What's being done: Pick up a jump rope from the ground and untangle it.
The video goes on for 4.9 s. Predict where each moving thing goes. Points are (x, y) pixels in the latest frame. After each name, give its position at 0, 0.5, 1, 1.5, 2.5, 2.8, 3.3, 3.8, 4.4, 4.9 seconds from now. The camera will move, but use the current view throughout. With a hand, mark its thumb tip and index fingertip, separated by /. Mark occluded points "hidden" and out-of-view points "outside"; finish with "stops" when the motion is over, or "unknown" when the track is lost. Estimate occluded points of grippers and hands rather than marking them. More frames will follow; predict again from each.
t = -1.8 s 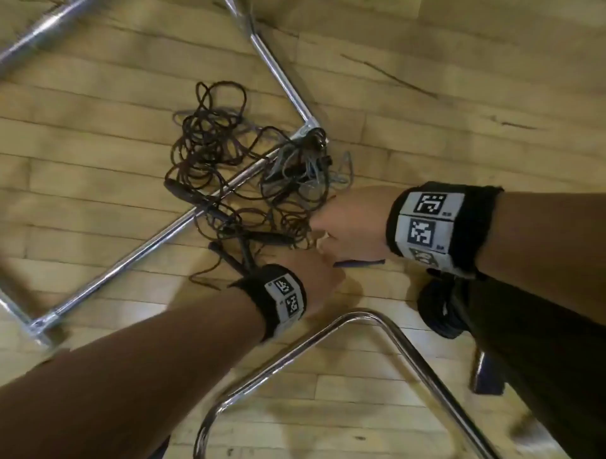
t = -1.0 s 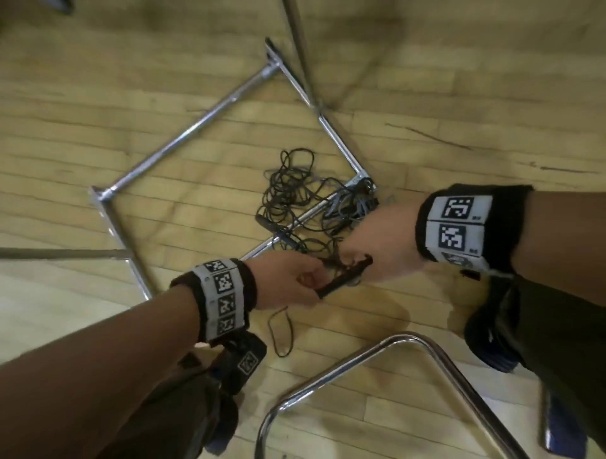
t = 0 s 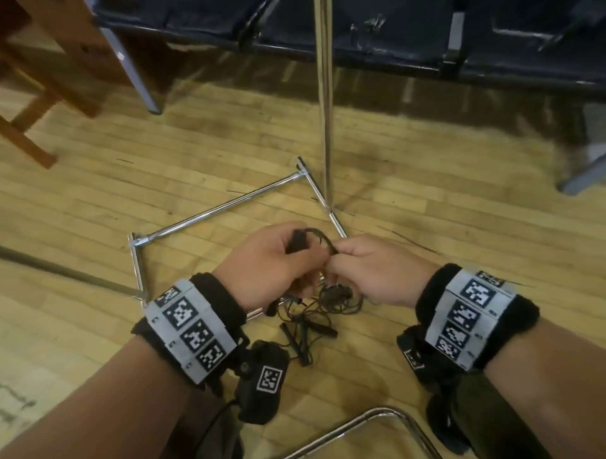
brown jump rope with black handles: (327, 270) (323, 234) (298, 230) (282, 203) (300, 231) (280, 192) (240, 199) (265, 192) (309, 231) (264, 194)
left hand: (327, 246)/(325, 256) (136, 149)/(139, 171) (293, 223)/(301, 230) (237, 168)/(243, 176) (282, 191)/(272, 216) (227, 157)/(230, 180) (156, 164)/(168, 180) (228, 185)/(226, 155) (305, 201)/(294, 209) (196, 142)/(204, 158)
right hand: (322, 258)/(329, 279) (345, 251)/(360, 278) (304, 227)/(302, 248) (314, 231)/(325, 251) (305, 223)/(307, 235) (322, 219)/(322, 224) (350, 220)/(350, 233) (309, 212)/(307, 219) (307, 208)/(308, 222) (335, 236)/(341, 249)

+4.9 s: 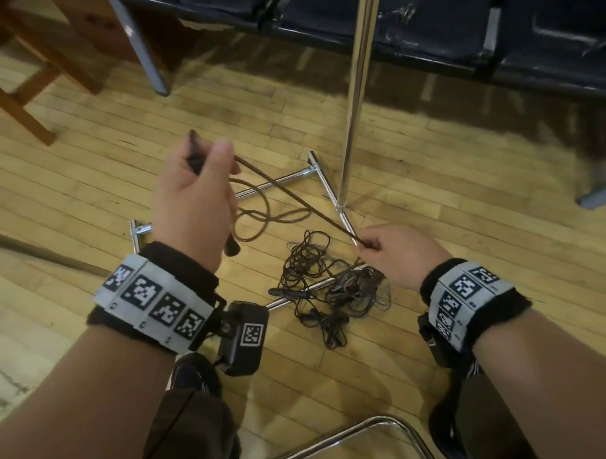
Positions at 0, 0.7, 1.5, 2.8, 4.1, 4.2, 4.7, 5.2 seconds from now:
brown jump rope with black handles: (289, 199) (314, 258) (288, 206) (314, 210) (307, 235) (304, 225) (260, 229) (307, 250)
left hand: (225, 139)/(233, 159) (320, 230)/(331, 202) (239, 157)/(240, 152) (250, 148)/(255, 167) (289, 187)/(284, 192) (264, 164)/(260, 171) (145, 151)/(128, 126) (306, 234)/(297, 242)
right hand: (357, 245)/(362, 259) (319, 240)/(326, 261) (337, 254)/(348, 268) (344, 232)/(350, 245) (327, 230)/(342, 246) (338, 231)/(352, 248) (342, 244)/(348, 262) (313, 240)/(324, 253)

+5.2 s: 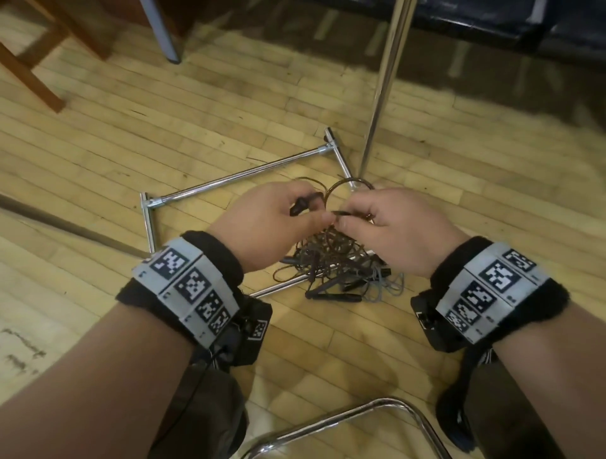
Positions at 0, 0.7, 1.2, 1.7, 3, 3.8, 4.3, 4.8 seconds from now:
brown jump rope with black handles: (331, 227) (317, 194) (345, 237) (354, 226) (374, 236) (341, 225) (326, 239) (353, 243)
left hand: (331, 210)/(321, 218) (250, 118)/(258, 142) (321, 208)/(322, 180) (334, 222)/(330, 231) (380, 244)/(362, 243) (308, 199)/(306, 215) (305, 202)/(308, 214) (310, 195)/(319, 207)
right hand: (338, 217)/(348, 232) (359, 206)/(360, 214) (371, 169)/(365, 192) (375, 169)/(367, 180) (392, 168)/(380, 182) (402, 160)/(400, 180) (395, 227)/(394, 178) (343, 226)/(358, 246)

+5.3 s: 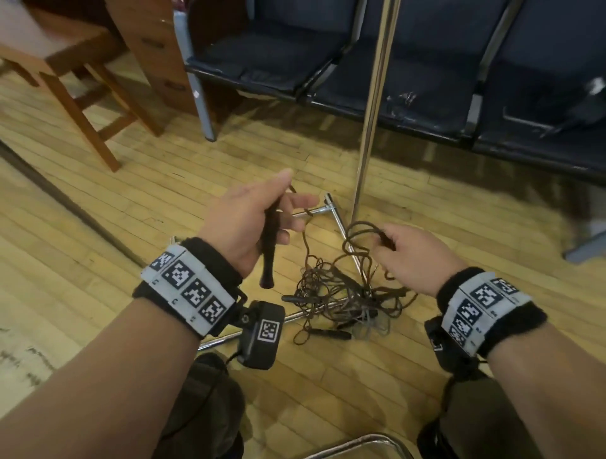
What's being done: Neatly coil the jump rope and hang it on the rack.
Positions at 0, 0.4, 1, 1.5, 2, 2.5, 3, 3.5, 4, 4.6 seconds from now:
brown jump rope with black handles: (341, 265) (356, 185) (363, 249) (414, 175) (424, 344) (378, 184) (539, 362) (529, 373) (390, 186) (436, 363)
right hand: (367, 245)/(367, 253) (330, 191)/(332, 236) (309, 148)/(320, 188) (434, 229)/(436, 239) (371, 181)/(381, 225) (472, 242)/(492, 277) (413, 164)/(412, 215) (452, 151)/(494, 223) (513, 246)/(538, 291) (405, 171)/(407, 223)

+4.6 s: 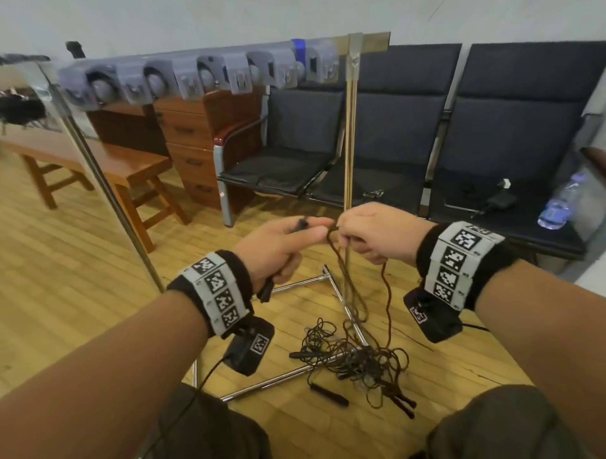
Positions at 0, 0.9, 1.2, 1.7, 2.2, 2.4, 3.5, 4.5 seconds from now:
brown jump rope with black handles: (358, 298) (381, 283) (383, 286) (357, 296) (342, 263) (344, 260) (311, 288) (326, 292)
left hand: (323, 229)/(330, 228) (198, 187)/(205, 200) (291, 204)/(298, 192) (345, 212)/(335, 233) (295, 196)/(291, 215) (286, 195)/(282, 212) (309, 200)/(313, 217) (328, 277)/(331, 269)
right hand: (341, 232)/(342, 248) (372, 235)/(376, 255) (363, 222)/(369, 244) (352, 250)/(352, 248) (367, 244)/(360, 245) (400, 237)/(391, 242) (325, 288)/(323, 274) (328, 230)/(322, 241)

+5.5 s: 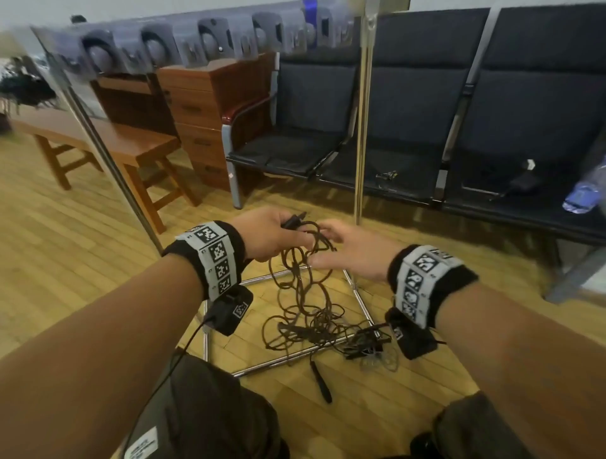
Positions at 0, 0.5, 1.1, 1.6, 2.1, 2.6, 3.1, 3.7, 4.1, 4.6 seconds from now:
brown jump rope with black handles: (305, 270) (323, 270) (305, 269) (351, 284) (364, 298) (363, 308) (361, 276) (356, 289) (350, 288) (334, 283)
left hand: (312, 237)/(308, 241) (255, 217)/(256, 225) (317, 197)/(324, 207) (268, 204)/(268, 203) (178, 174)/(177, 162) (284, 248)/(293, 244) (373, 324)/(360, 314) (345, 300)/(347, 290) (322, 280)/(321, 273) (329, 247)/(329, 264)
right hand: (307, 256)/(312, 225) (375, 211)/(365, 214) (314, 253)/(321, 228) (352, 239)/(358, 246) (403, 264)/(410, 271) (360, 247)/(356, 250) (361, 220)/(351, 225) (364, 265)/(357, 259) (353, 270)/(343, 263) (334, 260)/(325, 265)

